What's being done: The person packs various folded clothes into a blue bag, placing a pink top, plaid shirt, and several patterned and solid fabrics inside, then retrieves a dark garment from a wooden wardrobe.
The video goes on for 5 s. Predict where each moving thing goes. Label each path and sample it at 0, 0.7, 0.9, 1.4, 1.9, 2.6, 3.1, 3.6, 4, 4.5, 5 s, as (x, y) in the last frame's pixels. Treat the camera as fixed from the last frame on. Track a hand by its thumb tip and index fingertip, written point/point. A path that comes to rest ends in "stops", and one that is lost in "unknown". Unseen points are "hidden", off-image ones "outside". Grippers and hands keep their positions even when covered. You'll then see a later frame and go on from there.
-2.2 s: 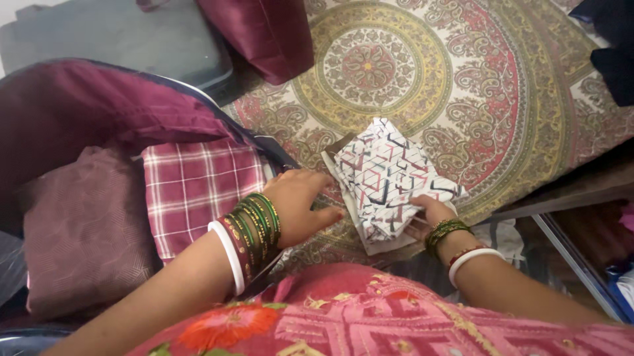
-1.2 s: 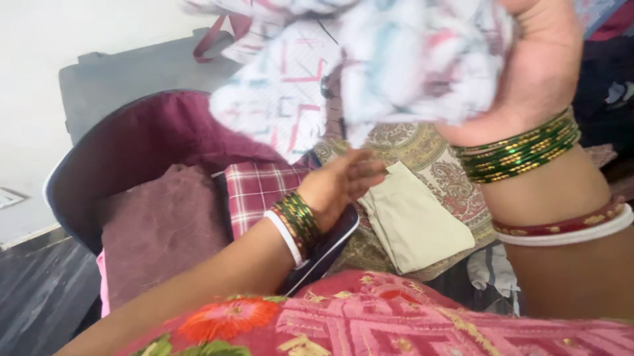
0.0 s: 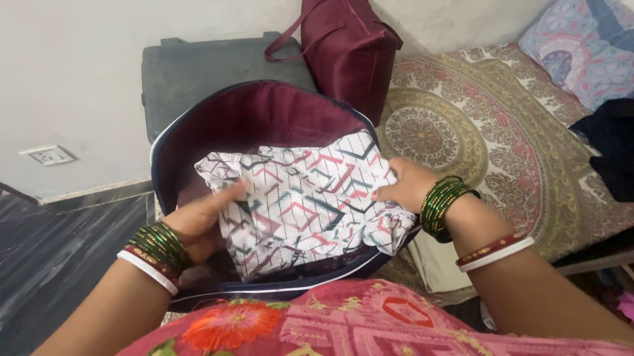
white geometric-patterned shirt: (302, 203) (286, 202) (287, 202) (291, 200) (286, 195) (238, 205) (298, 193) (300, 186) (297, 191) (288, 183) (356, 182)
left hand: (236, 180)/(259, 185) (217, 194)/(219, 201) (224, 202)/(224, 202) (222, 206)/(205, 197) (220, 131)/(248, 148) (212, 196)/(212, 194) (260, 140)/(298, 141) (286, 235)/(299, 169) (263, 177)/(236, 125) (259, 118)/(266, 120) (293, 134)/(291, 121)
right hand: (377, 195)/(383, 175) (363, 210)/(377, 188) (359, 209)/(365, 196) (369, 213)/(376, 196) (307, 180)/(292, 147) (282, 259)/(262, 243) (311, 158)/(307, 157) (367, 196)/(380, 166) (354, 188)/(359, 164) (315, 189)/(321, 157) (447, 113)/(459, 73)

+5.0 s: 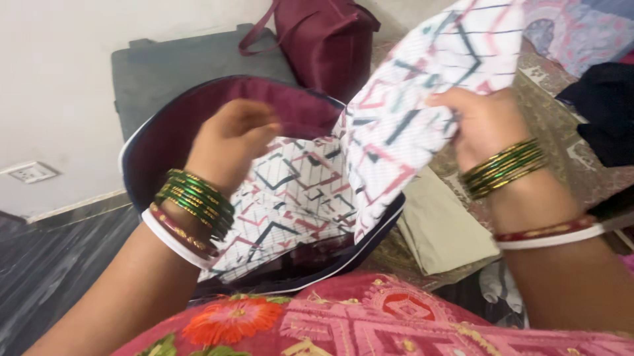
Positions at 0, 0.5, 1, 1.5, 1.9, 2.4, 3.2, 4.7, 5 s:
white geometric-patterned shirt: (342, 178) (328, 187) (312, 190) (320, 190) (261, 203) (247, 202) (285, 206) (287, 180) (316, 172)
left hand: (272, 133)/(269, 119) (222, 170)/(189, 144) (153, 175)/(145, 155) (307, 183)/(310, 171) (339, 212)/(345, 177) (344, 237)/(346, 211) (313, 126)/(293, 141) (311, 243)/(295, 178) (341, 233)/(313, 157)
right hand: (431, 98)/(440, 54) (449, 131)/(444, 115) (457, 131)/(449, 116) (432, 131)/(431, 133) (364, 130)/(363, 122) (287, 189)/(282, 163) (325, 192)/(337, 156) (335, 176)/(329, 168) (357, 138)/(346, 122)

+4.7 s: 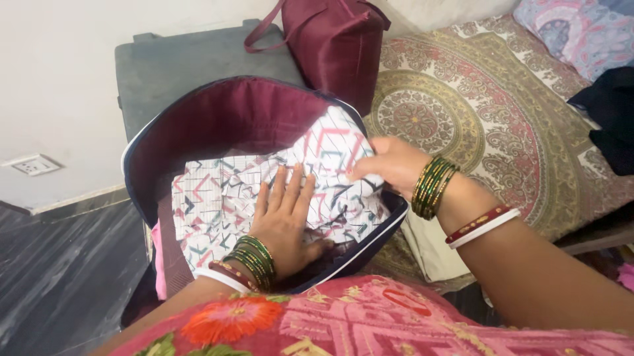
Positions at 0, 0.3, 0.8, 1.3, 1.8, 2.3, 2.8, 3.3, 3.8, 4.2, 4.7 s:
white geometric-patterned shirt: (302, 178) (334, 171) (315, 175) (320, 178) (310, 201) (335, 181) (329, 183) (329, 192) (331, 192) (331, 191) (331, 184)
left hand: (323, 245)/(310, 176) (355, 236)/(331, 156) (363, 236)/(371, 197) (257, 168)/(275, 187) (273, 201)/(257, 195) (285, 178)/(270, 164) (303, 174)/(282, 136) (321, 226)/(310, 155) (318, 230)/(299, 147) (318, 225)/(300, 147) (313, 215)/(291, 141)
right hand: (352, 177)/(345, 168) (381, 138)/(369, 121) (344, 163)/(347, 121) (297, 242)/(270, 215) (353, 163)/(357, 148) (360, 161)/(357, 154) (355, 195)/(355, 148) (350, 244)/(331, 162) (337, 252)/(334, 164) (340, 247)/(338, 162) (365, 237)/(378, 216)

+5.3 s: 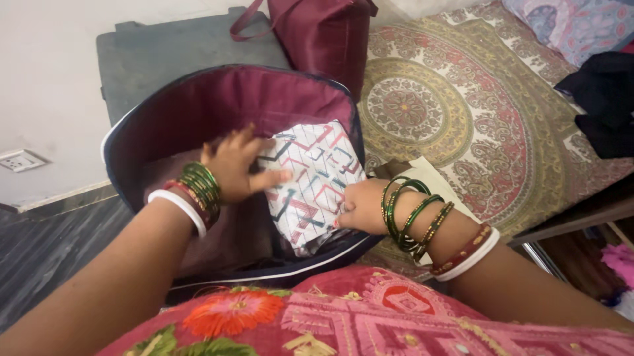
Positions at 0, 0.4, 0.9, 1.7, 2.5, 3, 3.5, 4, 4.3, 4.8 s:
white geometric-patterned shirt: (313, 183) (318, 186) (316, 125) stops
cream garment with brown trim: (436, 188) (436, 188) (436, 188) (449, 137) (417, 83) (347, 21) (262, 107) (290, 164) (256, 173) (246, 167)
left hand: (290, 187)/(273, 137) (329, 187)/(319, 136) (394, 172)/(380, 145) (391, 174)/(377, 152) (382, 191)/(382, 181) (337, 73)/(362, 82) (110, 78)/(169, 58) (156, 149)/(206, 150) (172, 151)/(225, 150) (226, 173)/(226, 142)
right hand: (341, 231)/(359, 222) (351, 185)/(351, 174) (432, 204)/(426, 209) (444, 226)/(449, 238) (430, 76)/(417, 69) outside (363, 72)/(331, 57) (328, 109)/(322, 92) (252, 195)/(246, 163) (262, 164)/(255, 153)

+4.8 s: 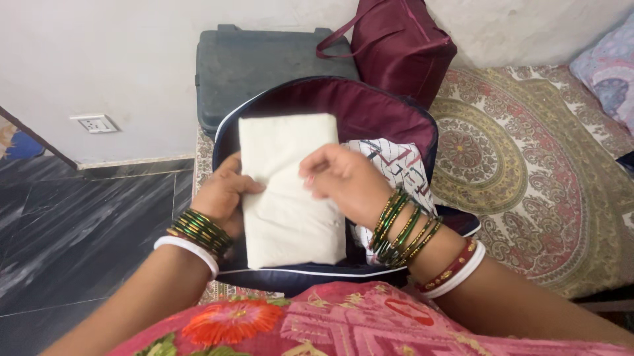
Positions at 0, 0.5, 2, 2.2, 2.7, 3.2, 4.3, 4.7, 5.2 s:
cream garment with brown trim: (290, 190) (278, 186) (278, 188) (282, 184) (289, 189) (304, 167) (311, 160) stops
left hand: (260, 187)/(265, 155) (255, 184)/(250, 166) (241, 171)/(251, 178) (241, 172)/(255, 178) (251, 189)/(231, 157) (326, 241)/(337, 168) (314, 242)/(339, 176) (324, 180)/(324, 141) (309, 149)/(296, 112)
right hand: (303, 189)/(297, 176) (301, 230)/(294, 194) (311, 181)/(301, 186) (308, 181)/(309, 179) (329, 189)/(339, 160) (350, 211)/(363, 155) (342, 187)/(365, 146) (350, 190)/(361, 158) (361, 196)/(371, 176)

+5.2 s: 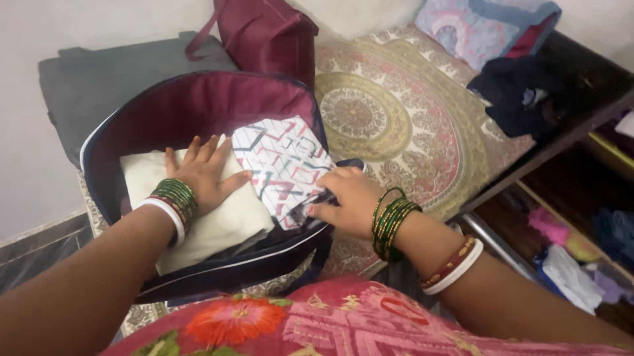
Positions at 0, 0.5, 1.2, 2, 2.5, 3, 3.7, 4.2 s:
dark blue garment: (616, 232) (616, 232) (616, 232) (616, 232) (616, 232) (616, 232) (616, 232) (471, 138)
left hand: (249, 175)/(225, 138) (254, 165)/(227, 122) (394, 199)/(389, 158) (390, 189)/(395, 165) (388, 191)/(387, 169) (390, 187)/(387, 172) (405, 199)/(402, 190) (402, 198)/(401, 190)
right hand: (315, 214)/(322, 186) (328, 204)/(329, 175) (383, 209)/(384, 190) (404, 207)/(419, 198) (415, 212)/(431, 204) (428, 235)/(439, 231) (467, 210)/(477, 183) (474, 212)/(480, 184)

